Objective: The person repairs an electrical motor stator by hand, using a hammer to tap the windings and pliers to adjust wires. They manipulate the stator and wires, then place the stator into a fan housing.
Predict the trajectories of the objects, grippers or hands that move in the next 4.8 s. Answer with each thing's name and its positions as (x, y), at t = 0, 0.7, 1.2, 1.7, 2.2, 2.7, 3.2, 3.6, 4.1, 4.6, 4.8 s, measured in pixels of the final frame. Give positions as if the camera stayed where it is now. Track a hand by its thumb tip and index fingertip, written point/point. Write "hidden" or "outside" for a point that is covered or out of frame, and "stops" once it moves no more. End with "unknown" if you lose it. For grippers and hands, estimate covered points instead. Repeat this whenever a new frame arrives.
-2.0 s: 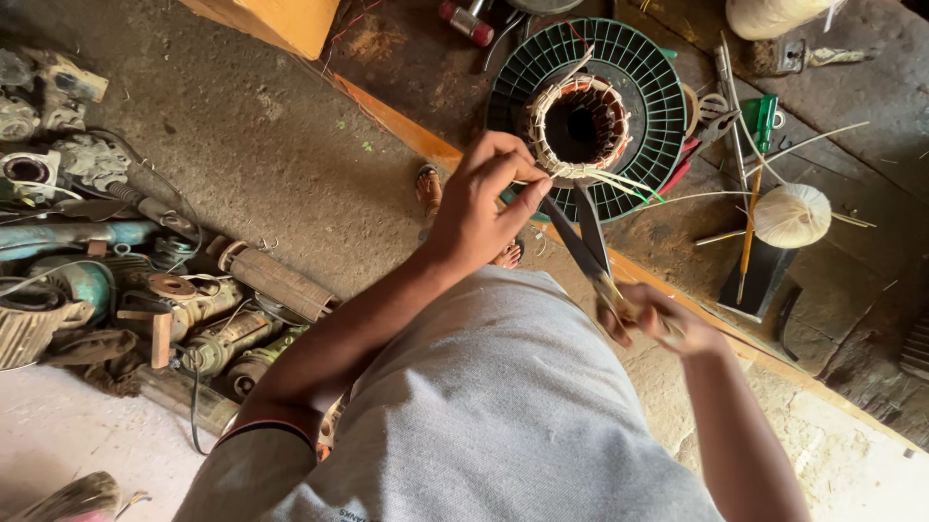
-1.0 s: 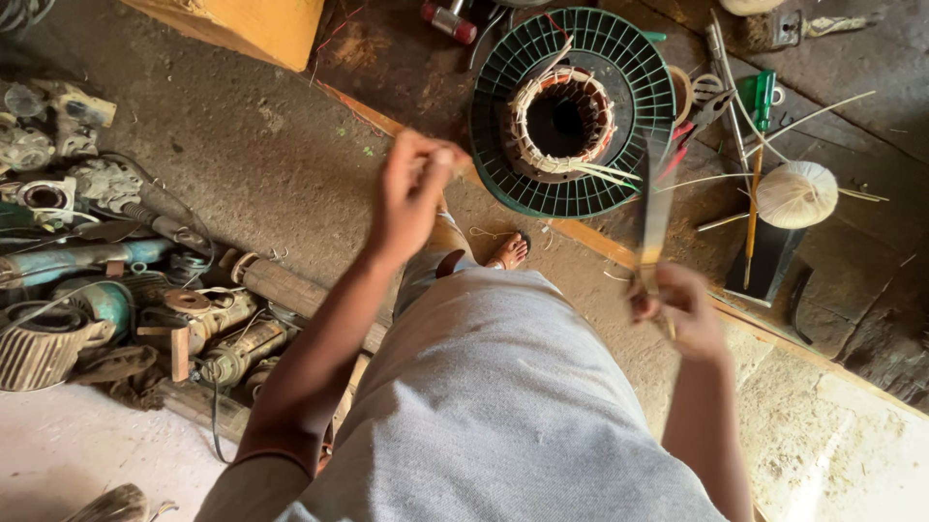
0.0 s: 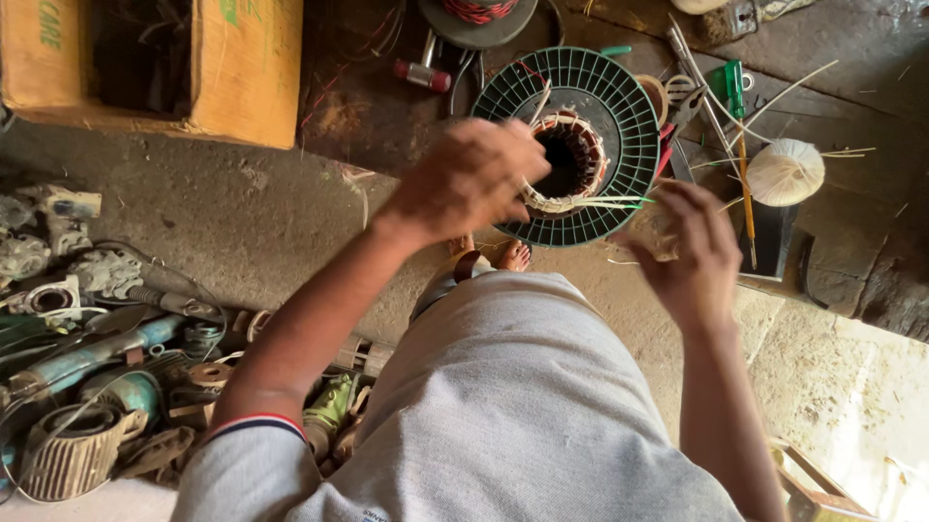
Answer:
wound motor stator: (563, 160) (563, 160) (563, 160) (563, 160) (549, 163) (549, 168) (544, 173) (544, 175) (556, 169) (557, 155) (559, 174)
red-tipped mallet: (422, 73) (401, 64) (406, 111) (450, 240) (557, 169) (573, 173) (602, 153) (575, 162) (569, 171) (672, 102) (575, 180)
white thread offcut: (291, 112) outside stops
left hand: (531, 207)/(544, 168) (443, 100)/(441, 91) (413, 137)/(413, 119) (376, 177)/(442, 211) (551, 219)/(528, 95) (557, 226)/(529, 101) (546, 231)/(520, 108) (548, 233)/(525, 109) (565, 230)/(534, 103) (565, 220)/(519, 88) (551, 228)/(537, 108)
right hand: (621, 234)/(653, 195) (558, 216)/(567, 187) (570, 244)/(581, 219) (548, 218)/(550, 176) (606, 271)/(601, 234) (608, 268)/(606, 230) (612, 261)/(639, 205) (585, 279)/(591, 219) (625, 264)/(617, 219) (678, 255)/(686, 200) (647, 270)/(633, 230)

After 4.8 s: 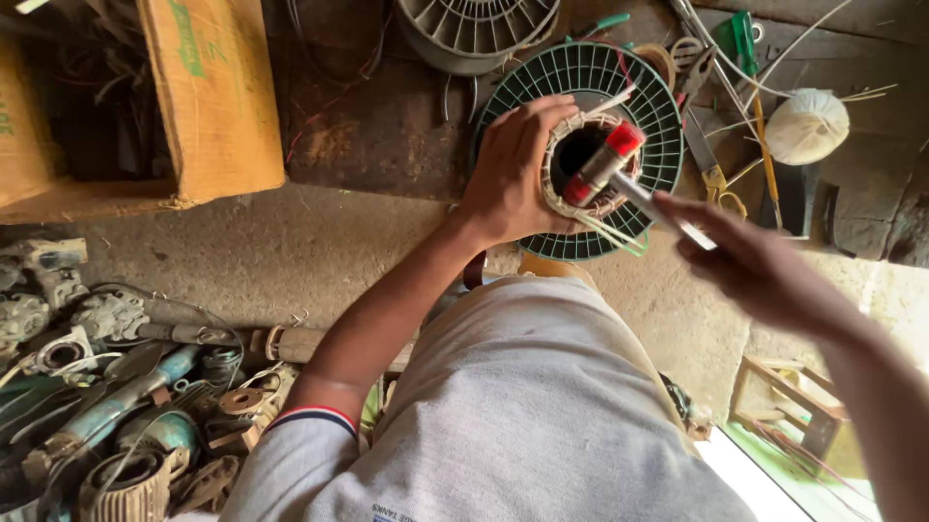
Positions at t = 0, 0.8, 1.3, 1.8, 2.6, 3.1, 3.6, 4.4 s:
red-tipped mallet: (605, 165) (605, 171) (660, 120) (608, 173) (636, 64) (629, 148) (598, 188) (621, 158)
left hand: (589, 226)/(568, 104) (586, 235)/(572, 113) (573, 232)/(584, 101) (616, 222)/(564, 104) (611, 217)/(566, 110) (610, 220)/(566, 110) (594, 133)/(618, 122) (582, 251)/(584, 109)
right hand: (692, 257)/(673, 214) (727, 251)/(693, 197) (721, 224)/(714, 163) (752, 260)/(723, 212) (745, 159)/(731, 96) (747, 210)/(709, 163) (730, 240)/(668, 222) (664, 292)/(662, 231)

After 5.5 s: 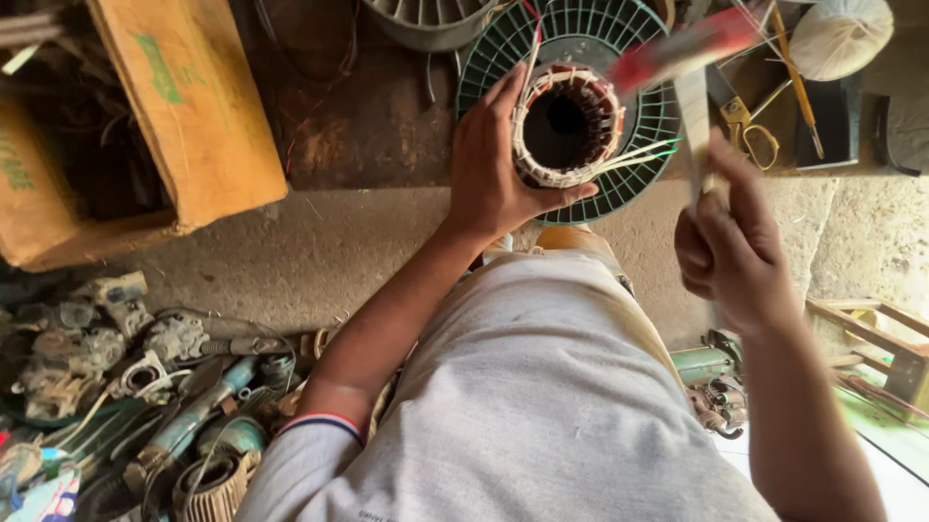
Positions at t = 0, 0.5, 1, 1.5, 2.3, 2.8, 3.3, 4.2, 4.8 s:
wound motor stator: (568, 126) (559, 135) (557, 156) (567, 149) (569, 144) (563, 142) (563, 140) (559, 130) (553, 128)
red-tipped mallet: (685, 52) (612, 144) (809, 44) (570, 149) (588, 129) (649, 68) (559, 134) (561, 115) (543, 110)
left hand: (594, 200)/(517, 78) (567, 235)/(545, 165) (498, 115)/(517, 100) (589, 215)/(526, 85) (601, 196)/(518, 99) (600, 209)/(489, 109) (593, 188)/(500, 103) (598, 178)/(494, 93) (586, 192)/(496, 82)
right hand: (712, 222)/(706, 164) (677, 272)/(665, 211) (780, 220)/(798, 150) (659, 237)/(624, 186) (671, 244)/(648, 192) (680, 211)/(667, 143) (639, 234)/(617, 186) (646, 237)/(621, 172) (624, 216)/(602, 162)

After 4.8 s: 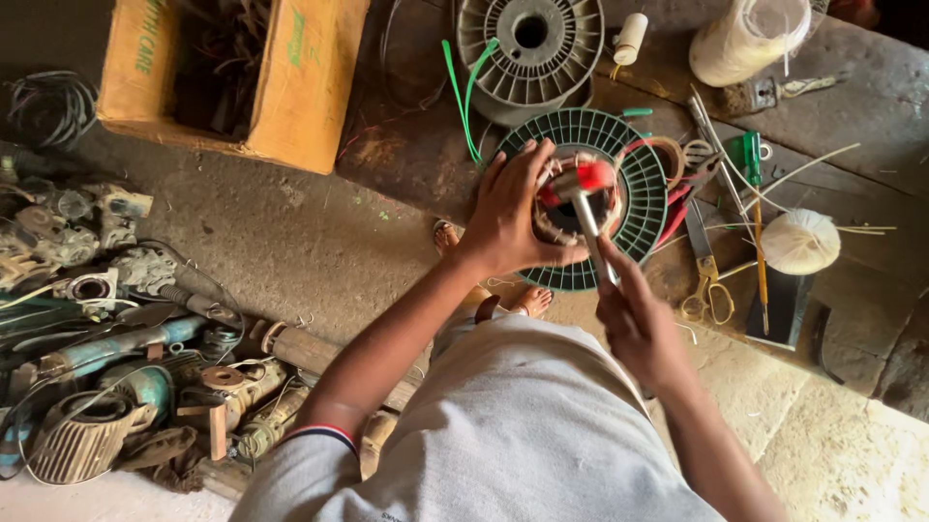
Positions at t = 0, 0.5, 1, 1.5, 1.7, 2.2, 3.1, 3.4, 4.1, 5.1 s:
wound motor stator: (578, 200) (577, 195) (579, 195) (574, 199) (573, 196) (587, 202) (580, 200) (580, 198) (579, 192) (495, 213)
red-tipped mallet: (575, 184) (684, 147) (600, 176) (652, 164) (593, 181) (703, 163) (578, 190) (582, 186) (691, 148) (692, 123)
green plastic spool: (575, 199) (575, 199) (575, 199) (575, 199) (575, 199) (575, 199) (575, 199) (575, 199) (575, 199) (505, 207)
left hand: (587, 265)/(546, 146) (587, 252)/(526, 157) (591, 264)/(537, 152) (593, 256)/(533, 153) (595, 258)/(531, 155) (600, 257)/(535, 150) (603, 259)/(538, 163) (599, 256)/(536, 163) (505, 255)/(478, 209) (419, 222)/(428, 210)
right hand: (612, 298)/(608, 245) (671, 275)/(683, 216) (660, 282)/(648, 240) (652, 285)/(660, 234) (627, 294)/(614, 242) (692, 289)/(706, 236) (615, 317)/(616, 257) (623, 304)/(618, 249) (696, 238)/(714, 205) (706, 242)/(724, 225)

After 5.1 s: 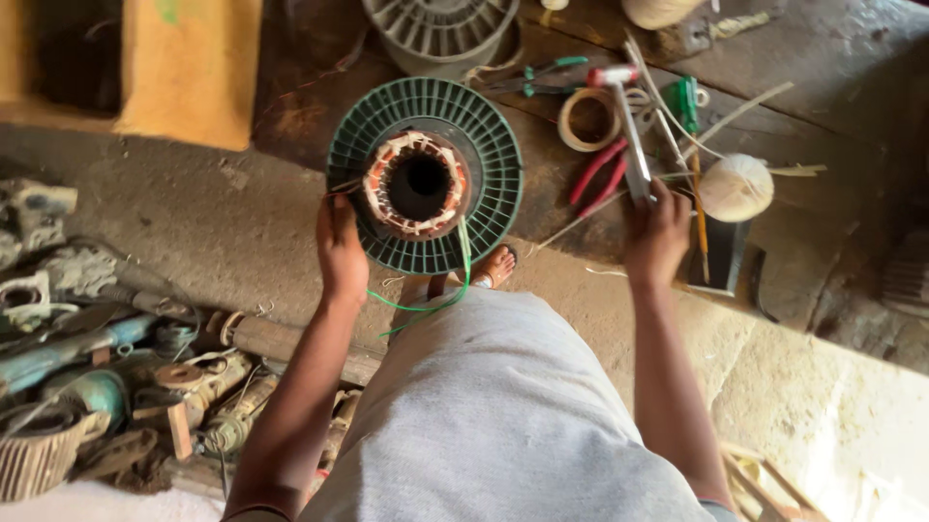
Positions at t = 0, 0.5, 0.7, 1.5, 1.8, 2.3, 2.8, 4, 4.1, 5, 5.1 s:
wound motor stator: (417, 184) (457, 162) (462, 161) (436, 121) (460, 163) (460, 163) (460, 163) (460, 163) (460, 163) (418, 117) (424, 121)
red-tipped mallet: (614, 78) (578, 52) stops
green plastic spool: (424, 175) (461, 155) (464, 153) (442, 117) (458, 175) (437, 151) stops
white thread ball: (736, 187) (724, 185) (793, 181) (818, 224) stops
grey spool of red wire: (440, 22) (440, 22) (440, 22) (440, 22) (440, 22) (440, 22) outside outside stops
small green-handled blade tool: hidden hidden hidden hidden hidden hidden (396, 12) (480, 18) (515, 5) (554, 238) (542, 239)
long green-handled yellow screwdriver: (695, 171) (695, 171) (695, 171) (803, 132) (761, 165) stops
left hand: (340, 201)/(351, 189) (376, 179)/(371, 156) (380, 176)/(372, 151) (368, 157)/(355, 136) (381, 191)/(377, 177) (326, 96)/(338, 113) outside (256, 136)/(258, 123) (265, 139)/(263, 123) (384, 91)/(415, 92) (398, 109)/(419, 107)
right hand: (636, 197)/(651, 178) (647, 193)/(695, 165) (762, 187)/(844, 166) (704, 188)/(751, 165) (655, 240)/(687, 217) (607, 227)/(629, 200) (563, 243)/(574, 226) (495, 15)/(469, 5) (534, 28)/(531, 1) (552, 250)/(557, 234) (535, 242)/(540, 232)

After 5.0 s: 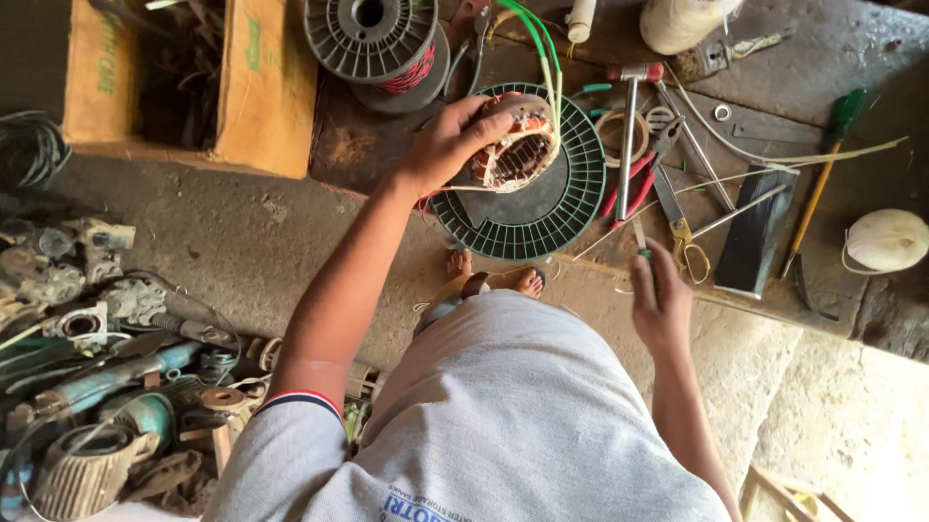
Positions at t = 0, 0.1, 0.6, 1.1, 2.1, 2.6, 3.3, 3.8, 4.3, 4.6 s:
wound motor stator: (512, 142) (518, 146) (519, 120) (517, 149) (514, 145) (513, 148) (514, 147) (512, 145) (511, 150) (514, 153)
small green-handled blade tool: (643, 251) (635, 251) (588, 121) (593, 127) (513, 194) (505, 184) (505, 180) (501, 170) (514, 187) (508, 185)
left hand: (509, 121)/(521, 120) (520, 137)/(524, 133) (522, 146)/(476, 86) (524, 185)/(445, 123) (503, 189)/(482, 113) (500, 187)/(479, 110) (500, 185)/(479, 110) (497, 180)/(484, 113) (501, 192)/(476, 106) (502, 190)/(479, 107)
right hand: (638, 263)/(639, 248) (625, 255)/(626, 246) (577, 130)/(586, 117) (581, 137)/(582, 120) (518, 217)/(515, 187) (511, 210)/(509, 184) (511, 210)/(508, 183) (505, 201)/(504, 169) (514, 222)/(514, 193) (507, 219)/(509, 185)

